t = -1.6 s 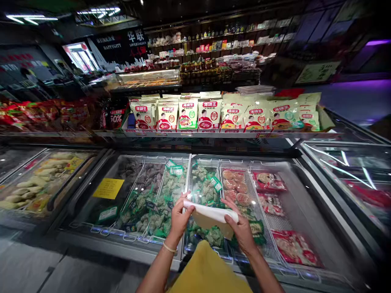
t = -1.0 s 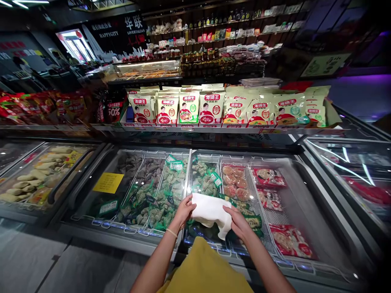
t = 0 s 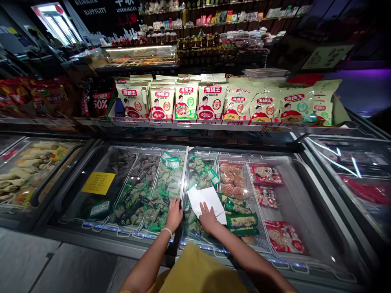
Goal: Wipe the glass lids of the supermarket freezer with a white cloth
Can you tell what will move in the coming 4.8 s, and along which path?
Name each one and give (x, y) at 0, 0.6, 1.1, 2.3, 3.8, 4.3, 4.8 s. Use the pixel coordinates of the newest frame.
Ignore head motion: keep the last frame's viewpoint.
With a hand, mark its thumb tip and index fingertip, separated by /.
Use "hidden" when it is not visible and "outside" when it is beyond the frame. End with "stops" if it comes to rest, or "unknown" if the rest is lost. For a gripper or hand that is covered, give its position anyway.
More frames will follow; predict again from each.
white cloth: (207, 203) (208, 206) (205, 192) (201, 186) (201, 177) (200, 177) (201, 158)
left hand: (180, 210)/(181, 200) (182, 199)/(182, 190) (185, 183)/(186, 177) (183, 176)/(184, 171) stops
right hand: (202, 229)/(199, 220) (197, 213)/(192, 202) (195, 194)/(191, 186) (193, 183)/(189, 177) (190, 174)/(188, 169) (190, 173)/(187, 169) (193, 155)/(191, 151)

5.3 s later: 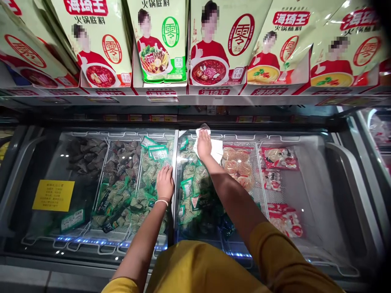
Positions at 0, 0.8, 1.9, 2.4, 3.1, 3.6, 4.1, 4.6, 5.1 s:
white cloth: (208, 146) (234, 149) (223, 148) (193, 181) (192, 160) (198, 163) (246, 149) (212, 151) (227, 157)
right hand: (200, 139)/(199, 131) (229, 139)/(229, 132) (217, 138)/(216, 131) (184, 181)/(176, 173) (183, 159)/(179, 151) (192, 160)/(185, 152) (245, 137)/(244, 130) (205, 144)/(201, 135) (223, 150)/(221, 141)

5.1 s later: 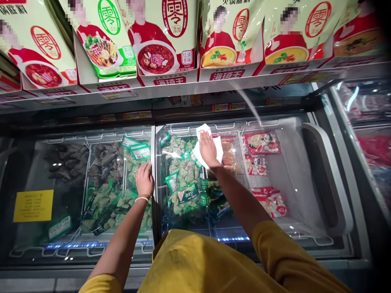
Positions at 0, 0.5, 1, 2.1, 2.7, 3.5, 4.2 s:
white cloth: (207, 148) (192, 199) (192, 178) (183, 233) (184, 241) (191, 245) (192, 245)
left hand: (149, 174)/(151, 164) (151, 179)/(153, 167) (154, 224)/(156, 211) (153, 229)/(155, 219) stops
right hand: (202, 142)/(200, 133) (186, 202)/(173, 196) (184, 178)/(176, 169) (170, 240)/(160, 237) (171, 252)/(162, 250) (180, 257)/(171, 255) (200, 242)/(197, 229)

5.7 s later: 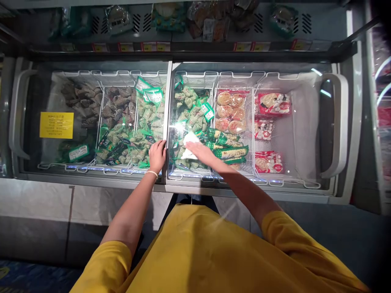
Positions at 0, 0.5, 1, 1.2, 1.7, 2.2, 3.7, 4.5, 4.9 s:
white cloth: (191, 145) (181, 161) (200, 114) (191, 126) (187, 120) (182, 105) (266, 70) (274, 69) (303, 71)
left hand: (165, 149)/(166, 141) (167, 132)/(168, 124) (169, 112)/(170, 104) (169, 111)/(171, 102) (168, 113)/(168, 104) (166, 112)/(167, 106) (170, 107)/(166, 104) (255, 117)/(250, 104) (259, 122)/(247, 105)
right hand: (197, 150)/(186, 145) (185, 168)/(174, 166) (204, 124)/(194, 114) (199, 130)/(185, 126) (194, 126)/(181, 121) (183, 113)/(175, 109) (266, 77)/(261, 67) (275, 78)/(269, 67) (310, 75)/(304, 66)

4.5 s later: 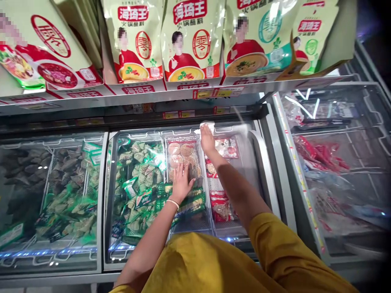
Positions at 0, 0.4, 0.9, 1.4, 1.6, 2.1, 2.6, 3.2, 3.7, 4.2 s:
white cloth: (206, 129) (233, 127) (226, 165) (234, 156) (234, 136) (239, 168) (231, 172) (223, 170) (224, 149) (210, 165)
right hand: (208, 136)/(203, 126) (238, 132)/(233, 122) (221, 166)/(216, 155) (234, 161)/(226, 156) (239, 138)/(233, 136) (242, 179)/(235, 172) (238, 180)/(228, 173) (227, 181)/(219, 173) (225, 156)/(222, 148) (214, 173)/(207, 166)

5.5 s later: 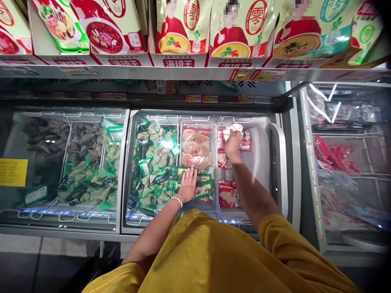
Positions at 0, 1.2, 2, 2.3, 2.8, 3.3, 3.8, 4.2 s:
white cloth: (233, 132) (203, 151) (210, 164) (231, 170) (210, 173) (210, 167) (198, 162) (173, 184)
left hand: (199, 187)/(196, 171) (186, 187)/(185, 174) (178, 193)/(178, 181) (178, 194)/(178, 181) (177, 194)/(178, 182) (175, 196)/(178, 183) (164, 196)/(163, 183) (162, 198)/(163, 183)
right hand: (230, 136)/(229, 129) (207, 159)/(200, 151) (216, 175)/(208, 166) (230, 179)/(227, 168) (210, 182)/(206, 177) (204, 172)/(206, 167) (198, 170)/(196, 167) (174, 193)/(170, 188)

